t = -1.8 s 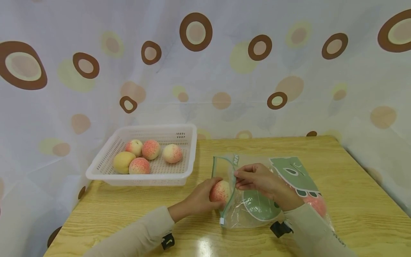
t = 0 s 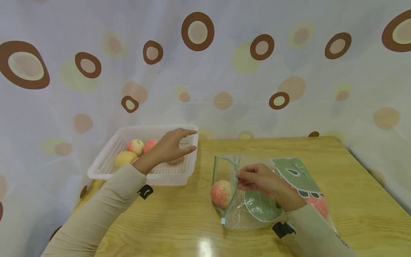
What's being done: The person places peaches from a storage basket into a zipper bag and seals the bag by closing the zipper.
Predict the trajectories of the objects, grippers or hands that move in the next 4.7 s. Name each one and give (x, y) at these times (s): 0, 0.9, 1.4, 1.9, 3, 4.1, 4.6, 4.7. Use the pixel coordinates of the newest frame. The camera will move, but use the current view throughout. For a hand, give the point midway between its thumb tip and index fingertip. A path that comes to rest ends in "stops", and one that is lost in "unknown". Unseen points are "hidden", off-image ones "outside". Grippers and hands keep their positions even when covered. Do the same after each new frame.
pink and cream peach: (175, 156) (175, 156) (175, 153) (175, 154) (189, 151) (219, 169) stops
left hand: (202, 141) (187, 146) (186, 149) (186, 151) (198, 151) (224, 163) (227, 164) (228, 163)

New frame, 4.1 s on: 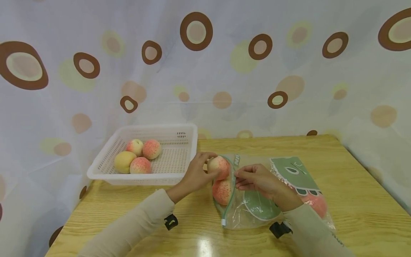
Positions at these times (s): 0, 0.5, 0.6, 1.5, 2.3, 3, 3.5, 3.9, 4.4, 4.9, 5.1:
clear zipper bag with green dinosaur print: (270, 191) (271, 192) (271, 191) (270, 192) (271, 193) (271, 194) (271, 193) (271, 194) (272, 193) (274, 188) (275, 184)
pink and cream peach: (223, 192) (223, 192) (223, 192) (223, 192) (223, 192) (223, 192) (223, 192) (223, 192) (231, 199) (243, 197) (252, 197)
pink and cream peach: (218, 168) (219, 167) (220, 166) (219, 168) (221, 176) (223, 177) (223, 177) (223, 177) (239, 181) hidden hidden
left hand: (223, 162) (227, 163) (227, 162) (226, 163) (225, 169) (217, 175) (217, 179) (218, 182) (220, 180) (227, 176) (232, 169)
right hand: (238, 174) (239, 174) (239, 173) (238, 172) (237, 174) (237, 175) (238, 175) (237, 175) (239, 174) (248, 166) (258, 161)

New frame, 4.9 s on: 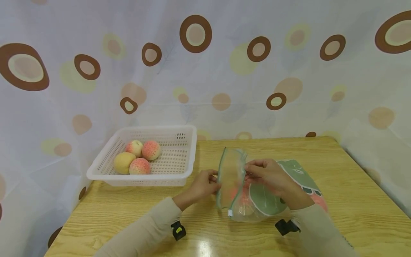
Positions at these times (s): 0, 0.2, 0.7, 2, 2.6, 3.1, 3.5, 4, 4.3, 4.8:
clear zipper bag with green dinosaur print: (272, 188) (273, 184) (285, 175) (272, 190) stops
pink and cream peach: (241, 196) (249, 196) (266, 186) (290, 188) stops
left hand: (225, 177) (231, 169) (246, 154) (220, 180) (220, 179) (221, 176) (210, 167) (189, 158) (171, 154) (153, 157)
right hand: (247, 167) (256, 162) (290, 140) (240, 166) (236, 171) stops

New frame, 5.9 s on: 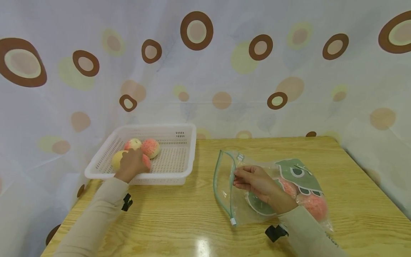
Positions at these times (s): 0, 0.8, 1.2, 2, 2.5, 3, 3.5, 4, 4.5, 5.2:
pink and cream peach: (141, 163) (179, 155) (208, 177) (223, 192) (225, 192) (227, 192) (233, 196) stops
left hand: (152, 164) (188, 152) (216, 173) (230, 189) (229, 187) (230, 187) (224, 181) (193, 159) (155, 146) (136, 153)

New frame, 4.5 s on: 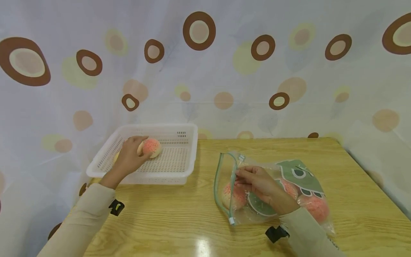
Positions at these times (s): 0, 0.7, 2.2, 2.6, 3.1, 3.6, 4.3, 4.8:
yellow peach: (122, 161) (127, 161) (151, 143) (186, 152) (218, 168) (222, 168) (225, 172) (225, 174)
left hand: (157, 145) (138, 153) (158, 141) (193, 151) (225, 166) (229, 163) stops

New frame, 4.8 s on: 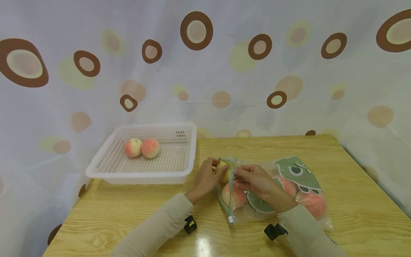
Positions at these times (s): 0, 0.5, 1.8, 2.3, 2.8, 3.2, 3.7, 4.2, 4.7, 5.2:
clear zipper bag with green dinosaur print: (272, 190) (272, 189) (288, 169) (288, 168) (274, 175) (269, 185) (269, 186) stops
pink and cream peach: (234, 196) (234, 196) (269, 175) (269, 176) (255, 185) (240, 194) (240, 196) stops
yellow peach: (223, 172) (227, 172) (267, 153) (265, 152) (256, 162) (248, 168) (239, 176) hidden hidden hidden
left hand: (228, 162) (222, 170) (253, 150) (250, 146) (233, 164) (222, 186) (226, 187) (220, 190) (215, 186) (208, 165)
right hand: (237, 170) (239, 169) (296, 131) (301, 131) (275, 144) (243, 162) (242, 172) (237, 172) stops

